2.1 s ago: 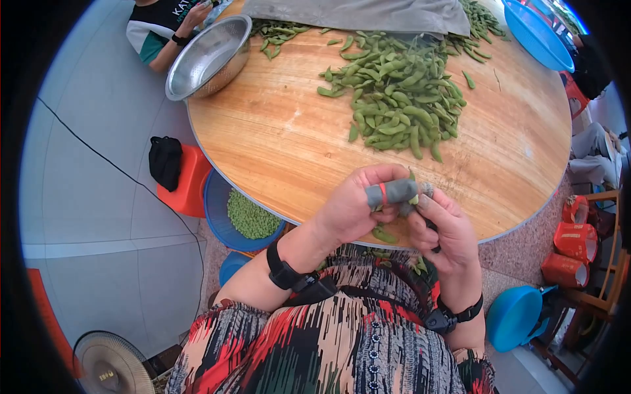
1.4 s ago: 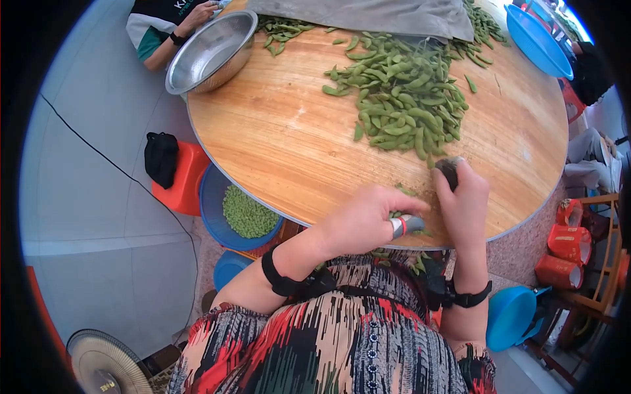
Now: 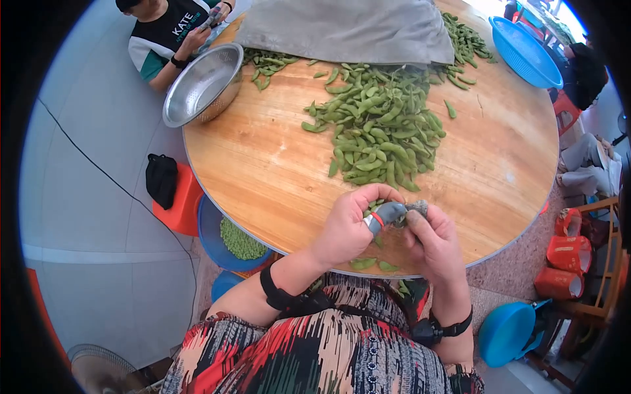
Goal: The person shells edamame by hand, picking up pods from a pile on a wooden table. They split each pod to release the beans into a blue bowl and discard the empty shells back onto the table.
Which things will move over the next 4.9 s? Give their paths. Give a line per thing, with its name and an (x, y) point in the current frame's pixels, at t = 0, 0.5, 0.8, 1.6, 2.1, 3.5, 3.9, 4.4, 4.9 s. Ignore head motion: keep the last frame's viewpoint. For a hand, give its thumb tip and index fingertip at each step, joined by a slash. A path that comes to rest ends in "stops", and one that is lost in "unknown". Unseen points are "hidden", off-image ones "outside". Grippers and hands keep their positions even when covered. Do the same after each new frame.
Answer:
small black-handled shelling knife: (414, 219) (427, 211) (390, 227) (352, 233) (367, 237) (395, 249) (388, 246) (385, 250) (394, 252)
green edamame pod: (399, 218) (357, 225) hidden hidden hidden hidden hidden hidden hidden
green edamame pod: (408, 182) (394, 194) (359, 197) (331, 205) (352, 205) (379, 229) (376, 234) (373, 232) (384, 244)
left hand: (397, 214)/(401, 203) (383, 236)/(389, 213) (360, 209)/(366, 199) (335, 192)/(344, 196) (353, 187)/(362, 190) (379, 210)/(374, 210) (379, 219)/(377, 218) (370, 215)/(369, 219) (384, 226)/(383, 224)
right hand: (410, 215)/(406, 218) (414, 203)/(419, 200) (394, 208)/(382, 211) (353, 209)/(341, 208) (368, 217)/(359, 233) (399, 231)/(384, 242) (387, 230)/(377, 238) (385, 231)/(373, 238) (394, 230)/(382, 239)

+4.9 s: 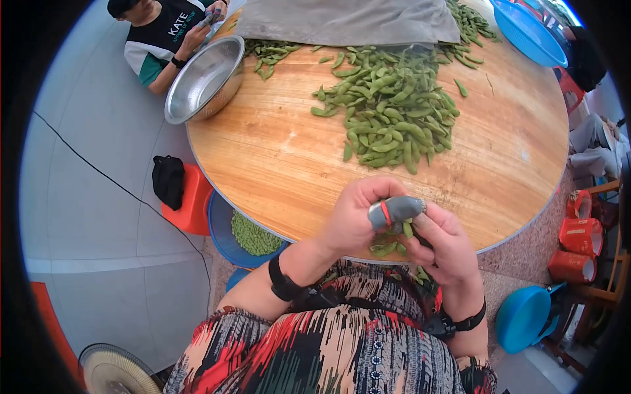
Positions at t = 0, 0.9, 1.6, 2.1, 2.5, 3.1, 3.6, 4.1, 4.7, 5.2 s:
small black-handled shelling knife: (419, 235) (427, 191) (425, 180) (433, 200) (415, 221) (430, 205) (430, 204) (414, 225) (409, 199) (426, 232)
green edamame pod: (407, 228) (391, 229) hidden hidden hidden hidden hidden hidden hidden hidden
green edamame pod: hidden (402, 170) (402, 170) (407, 165) (398, 189) (398, 184) (404, 197) (383, 266) (378, 226) hidden
handful of shelled green beans: hidden hidden hidden hidden hidden hidden hidden hidden (361, 192) (307, 180)
left hand: (408, 208)/(406, 205) (360, 174)/(367, 158) (186, 201)/(179, 182) (408, 181)/(413, 173) (397, 184)/(396, 177) (404, 204)/(406, 187) (404, 208)/(418, 171) (385, 262)/(406, 251) (376, 204)/(376, 192) (327, 191)/(327, 180)
right hand: (418, 211)/(406, 222) (411, 186)/(418, 190) (414, 176)/(425, 173) (414, 193)/(417, 197) (413, 203)/(406, 216) (415, 198)/(413, 196) (412, 203)/(412, 198) (407, 229)/(403, 234) (384, 197)/(389, 203) (419, 253)/(422, 249)

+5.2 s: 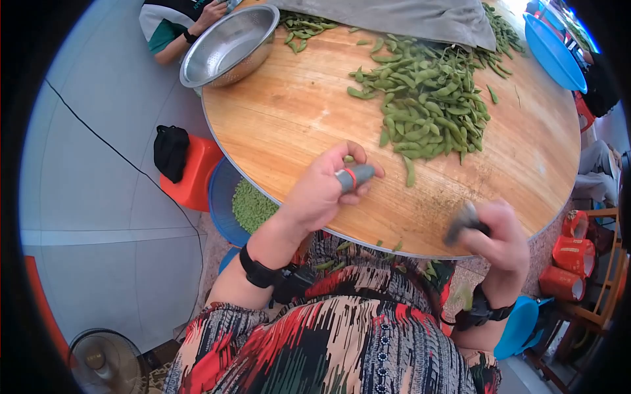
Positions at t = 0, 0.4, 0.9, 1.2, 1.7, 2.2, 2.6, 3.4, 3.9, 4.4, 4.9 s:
small black-handled shelling knife: (471, 227) (450, 192) (442, 222) (453, 230) (459, 201) (472, 204) (451, 236) (483, 187) (457, 228) (461, 235) (482, 174)
green edamame pod: (409, 171) (425, 184) (427, 193) (439, 208) (453, 185) (448, 220) (423, 275) hidden hidden hidden hidden
green edamame pod: hidden hidden hidden hidden hidden hidden hidden (466, 176) (441, 187) (455, 203) (439, 171)
handful of shelled green beans: (349, 160) (372, 171) (400, 187) (407, 190) (418, 195) (429, 200) hidden hidden hidden hidden hidden
left hand: (370, 175)/(370, 163) (408, 182)/(415, 175) (433, 191)/(427, 182) (434, 198)/(442, 194) (444, 188)/(455, 174) (438, 210)/(456, 175) (411, 161)/(418, 151) (444, 188)/(448, 174) (439, 192)/(440, 187) (448, 213)/(452, 212) (433, 183)/(432, 173)
right hand: (466, 247)/(464, 244) (437, 188)/(433, 195) (441, 204)/(435, 220) (450, 209)/(438, 212) (459, 197)/(450, 205) (455, 199)/(449, 201) (434, 250)/(433, 236) (469, 186)/(468, 185) (459, 207)/(451, 223) (460, 213)/(451, 220) (463, 170)/(461, 168)

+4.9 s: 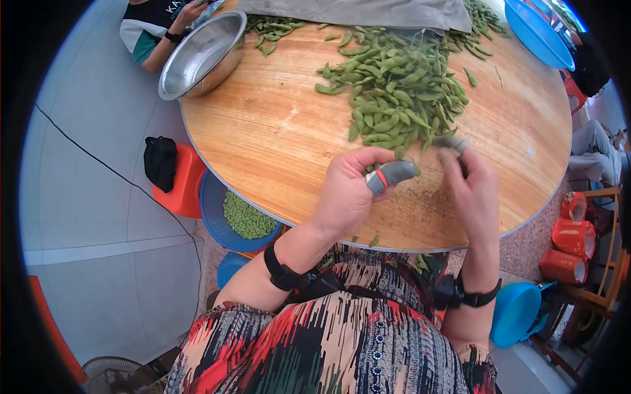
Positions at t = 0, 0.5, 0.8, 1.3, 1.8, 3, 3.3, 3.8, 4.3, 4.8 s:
small black-handled shelling knife: (458, 161) (461, 186) (458, 197) (434, 220) (427, 214) (451, 192) (447, 185) (443, 172) (444, 197) (425, 210)
green edamame pod: (406, 162) (425, 229) (446, 245) hidden hidden hidden hidden hidden hidden hidden
green edamame pod: (445, 135) (437, 168) (433, 195) (421, 180) (418, 173) (419, 199) (417, 213) hidden hidden hidden
green edamame pod: hidden hidden hidden hidden hidden hidden hidden (420, 170) (405, 172) (404, 172)
handful of shelled green beans: hidden (393, 217) (398, 212) (390, 195) (382, 179) (390, 181) (393, 181) hidden hidden hidden
left hand: (400, 175)/(399, 164) (421, 233)/(425, 224) (424, 233)/(436, 194) (420, 182)/(427, 172) (414, 184)/(416, 175) (420, 201)/(448, 174) (410, 206)/(419, 186) (207, 186)/(203, 183) (410, 187)/(417, 172) (411, 177)/(415, 178)
right hand: (436, 159)/(436, 157) (446, 176)/(450, 181) (444, 191)/(443, 203) (440, 193)/(423, 203) (428, 192)/(414, 194) (431, 188)/(428, 192) (439, 184)/(434, 188) (434, 173)/(439, 156) (424, 192)/(421, 197) (425, 198)/(419, 212)

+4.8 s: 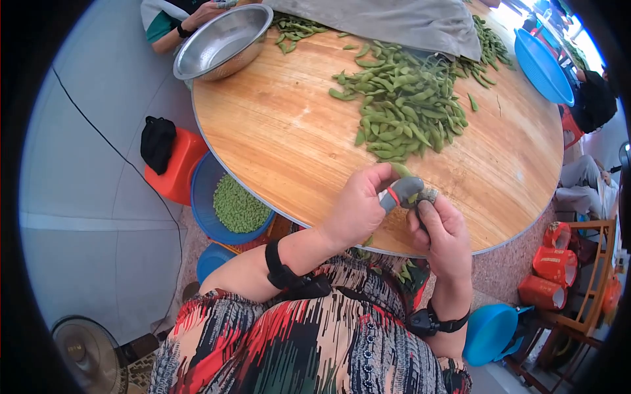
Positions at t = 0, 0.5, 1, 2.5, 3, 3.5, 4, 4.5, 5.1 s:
small black-handled shelling knife: (421, 215) (431, 209) (426, 218) (436, 157) (423, 199) (421, 229) (429, 200) (436, 196) (428, 239)
green edamame pod: (405, 178) (406, 188) (420, 198) hidden hidden hidden hidden hidden hidden
green edamame pod: hidden hidden hidden hidden (414, 192) (408, 204) (412, 179) (415, 207) (409, 273)
left hand: (412, 183)/(415, 185) (420, 209)/(416, 202) (407, 188)/(426, 190) (401, 171)/(390, 171) (407, 175)/(410, 170) (408, 181)/(414, 181) (418, 193)/(424, 172) (411, 221)/(437, 189) (374, 140)/(382, 129)
right hand: (421, 204)/(414, 216) (418, 210)/(411, 208) (420, 214)/(410, 216) (432, 161)/(446, 156) (417, 200)/(414, 212) (420, 207)/(413, 220) (422, 197)/(413, 200) (433, 197)/(429, 197) (416, 252)/(411, 252)

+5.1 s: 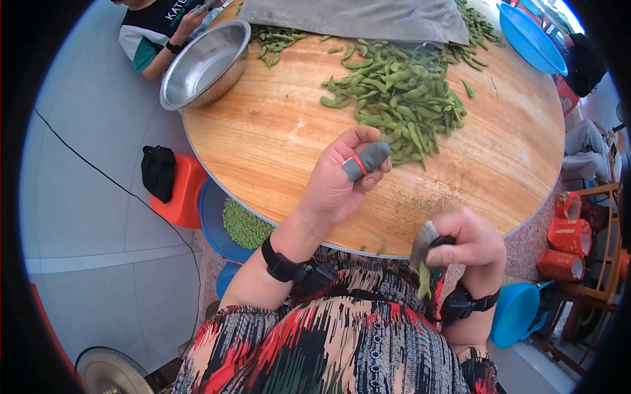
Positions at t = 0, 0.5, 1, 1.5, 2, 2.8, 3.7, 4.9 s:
small black-handled shelling knife: (439, 242) (462, 174) (434, 225) (434, 209) (461, 193) (442, 209) (451, 196) (425, 187)
green edamame pod: hidden (439, 157) (406, 175) (414, 181) (430, 181) (425, 182) (419, 219) (391, 207)
left hand: (372, 149)/(379, 137) (415, 212)/(427, 202) (419, 177)/(418, 175) (429, 198)/(427, 192) (432, 205)/(434, 180) (434, 192)/(442, 171) (427, 205)/(430, 167) (385, 193)/(385, 179)
right hand: (429, 258)/(423, 257) (449, 171)/(454, 171) (434, 204)/(423, 212) (427, 206)/(419, 211) (448, 189)/(444, 184) (434, 194)/(440, 191) (437, 191)/(433, 194) (408, 189)/(408, 195)

